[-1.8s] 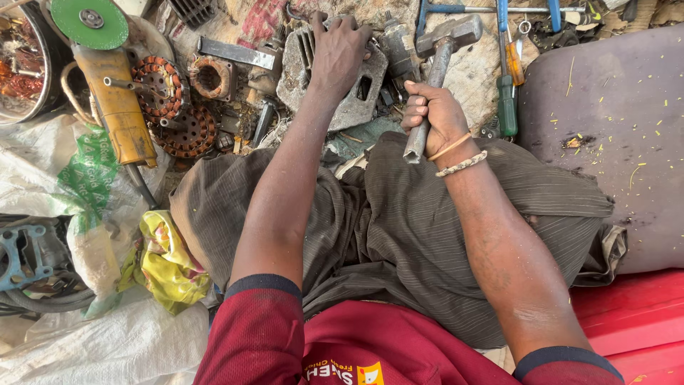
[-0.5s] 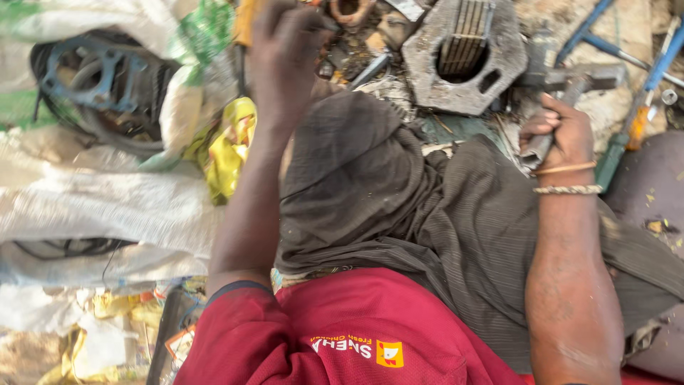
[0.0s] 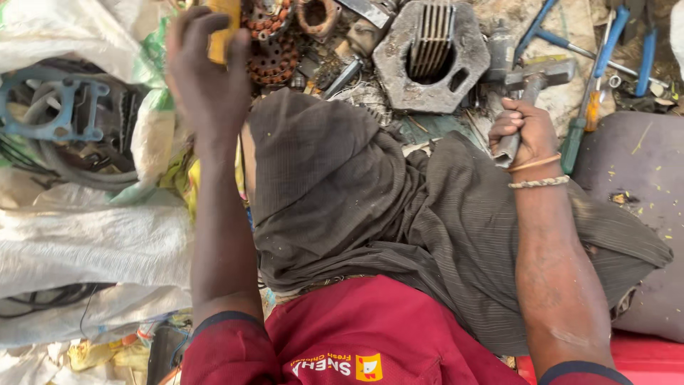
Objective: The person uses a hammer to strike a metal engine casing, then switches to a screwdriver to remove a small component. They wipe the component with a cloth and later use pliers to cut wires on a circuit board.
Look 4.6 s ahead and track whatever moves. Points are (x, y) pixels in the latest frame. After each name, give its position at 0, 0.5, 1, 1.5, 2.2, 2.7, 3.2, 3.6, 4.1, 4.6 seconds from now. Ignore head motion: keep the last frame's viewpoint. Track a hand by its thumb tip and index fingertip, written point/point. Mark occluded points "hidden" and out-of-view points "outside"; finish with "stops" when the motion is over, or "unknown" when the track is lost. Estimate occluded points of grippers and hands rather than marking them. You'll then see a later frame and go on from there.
metal-handled sledge hammer: (528, 96) (535, 82) (541, 76) (543, 78) (530, 86) (545, 77) (605, 77) (536, 92) (560, 88) (552, 80)
finned engine cylinder block: (432, 37) (431, 27) (436, 39) (445, 36) (434, 23) (446, 45) (443, 44) (434, 37) (456, 29) (447, 18)
left hand: (244, 35)/(227, 24) (447, 57)/outside (435, 57)/(424, 13) (454, 56)/(445, 7) (452, 47)/(416, 0) (429, 29)/(422, 3) (416, 26)/(399, 7) (459, 51)/(420, 22) (463, 46)/outside (468, 39)/(432, 5)
right hand: (508, 102)/(517, 108) (509, 91)/(516, 97) (512, 86)/(519, 89) (512, 88)/(513, 92) (504, 95)/(507, 100) (499, 88)/(505, 95) (559, 78)/(565, 86) (521, 92)/(532, 103) (539, 84)/(547, 95) (539, 86)/(538, 90)

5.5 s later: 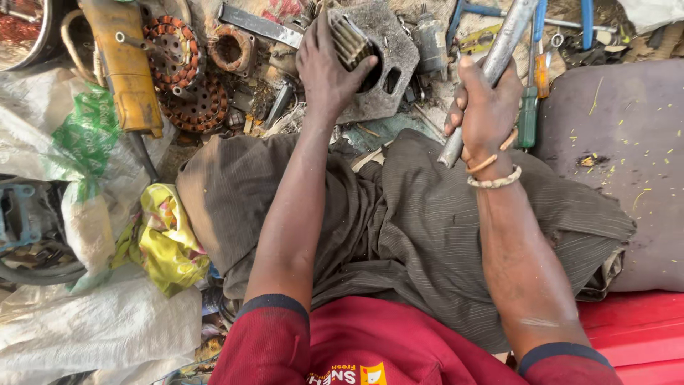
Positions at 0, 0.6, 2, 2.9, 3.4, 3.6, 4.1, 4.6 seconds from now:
metal-handled sledge hammer: (502, 48) (435, 43) (378, 38) (459, 45) (445, 76) (427, 66) (404, 67) (387, 71)
finned engine cylinder block: (345, 41) (351, 24) (327, 37) (368, 34) (367, 47) (341, 44) stops
left hand: (375, 62)/(327, 9) (357, 21)/outside (358, 45)/(316, 18) (373, 37)/outside (339, 8)/outside (314, 21)/outside (258, 36)/(252, 7) (231, 43)/(228, 19)
right hand: (467, 61)/(477, 65) (414, 69)/(419, 81) (386, 93)/(406, 91) (436, 53)/(440, 66) (416, 87)/(418, 93) (414, 89)/(418, 86) (389, 101)/(390, 99) (374, 113)/(387, 115)

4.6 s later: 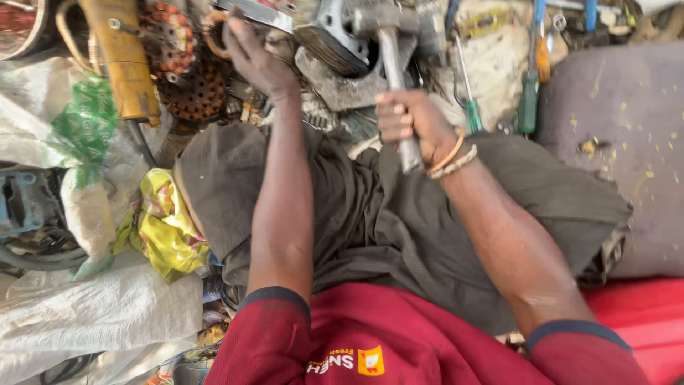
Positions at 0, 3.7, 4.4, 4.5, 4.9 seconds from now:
metal-handled sledge hammer: (393, 66) (487, 40) (510, 74) (510, 80) (490, 85)
finned engine cylinder block: (337, 37) hidden (377, 36) (382, 38) (396, 37)
right hand: (380, 108)/(392, 110) (467, 58)/(463, 74) (471, 108)/(476, 116) (471, 112)/(475, 118) (457, 123)/(465, 113)

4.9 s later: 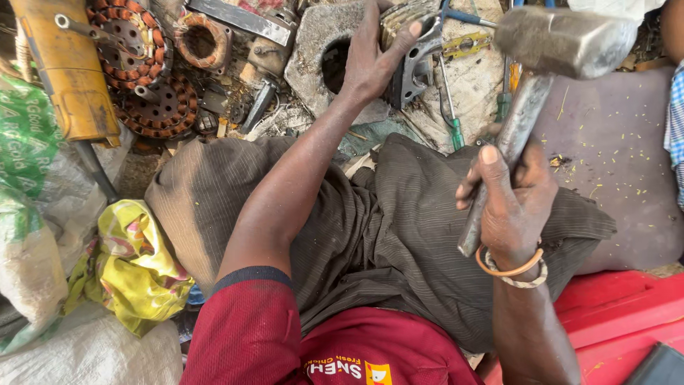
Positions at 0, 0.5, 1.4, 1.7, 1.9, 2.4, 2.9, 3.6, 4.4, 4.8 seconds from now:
metal-handled sledge hammer: (524, 112) (543, 98) (449, 118) (484, 117) (462, 130) (438, 130) (428, 109) (399, 109) (426, 147) (412, 139)
finned engine cylinder block: (411, 48) (415, 51) (407, 43) (401, 45) (388, 57) (332, 46) (338, 52) (342, 56) (338, 48) (338, 54)
left hand: (410, 39)/(392, 3) (416, 46)/outside (405, 20)/outside (410, 28)/outside (409, 31)/outside (340, 16)/outside (327, 15)/(330, 10) (325, 21)/(331, 2) (354, 39)/outside (319, 74)/(305, 31)
right hand: (489, 148)/(490, 136) (515, 140)/(509, 137) (450, 142)/(446, 149) (470, 138)/(461, 146) (455, 142)/(446, 151) (431, 147)/(427, 157) (387, 139)/(392, 128) (381, 142)/(385, 154) (409, 145)/(411, 150) (404, 142)/(409, 148)

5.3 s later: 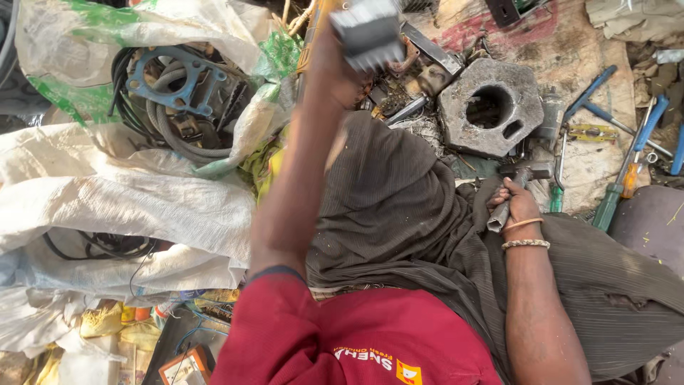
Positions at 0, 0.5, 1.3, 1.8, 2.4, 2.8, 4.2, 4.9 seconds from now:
metal-handled sledge hammer: (518, 186) (528, 179) (505, 188) (501, 190) stops
finned engine cylinder block: hidden hidden hidden hidden hidden (469, 28) (490, 73) (497, 72)
left hand: (348, 36)/(356, 43) (367, 1)/outside (420, 33)/(415, 32) unknown
right hand: (509, 181)/(510, 189) (514, 175)/(522, 172) (496, 170)/(506, 158) (488, 171)/(498, 164) (489, 168)/(495, 155) (487, 172)/(495, 161) (487, 180)/(508, 177) (491, 194)/(518, 176)

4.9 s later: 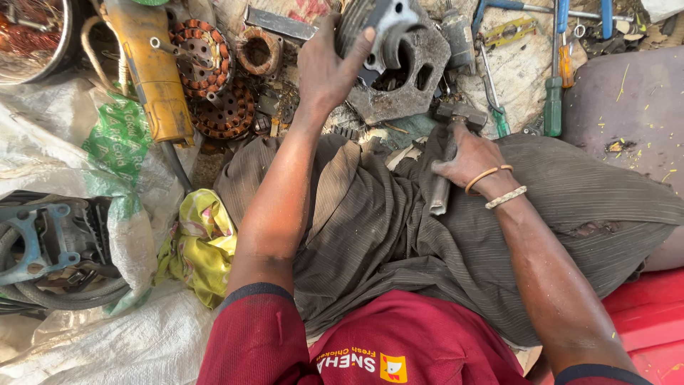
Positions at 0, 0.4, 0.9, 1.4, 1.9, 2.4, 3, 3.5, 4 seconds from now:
metal-handled sledge hammer: (451, 148) (468, 128) (521, 105) (601, 123) (527, 104) (440, 110) (440, 115) (419, 117) (437, 126)
finned engine cylinder block: (376, 34) (393, 45) (387, 47) (393, 65) (392, 51) (392, 60) (381, 56) stops
left hand: (366, 36)/(350, 29) (396, 54)/(365, 31) (375, 45)/(369, 16) (379, 45)/(375, 24) (375, 46)/(373, 18) (371, 43)/(366, 18) (371, 46)/(369, 22) stops
right hand: (437, 167)/(458, 127) (457, 134)/(459, 130) (449, 160)/(512, 114) (501, 167)/(525, 148) (473, 169)/(483, 162) (420, 162)/(425, 162) (418, 158)/(426, 167) (403, 160)/(410, 167) (423, 162)/(428, 170)

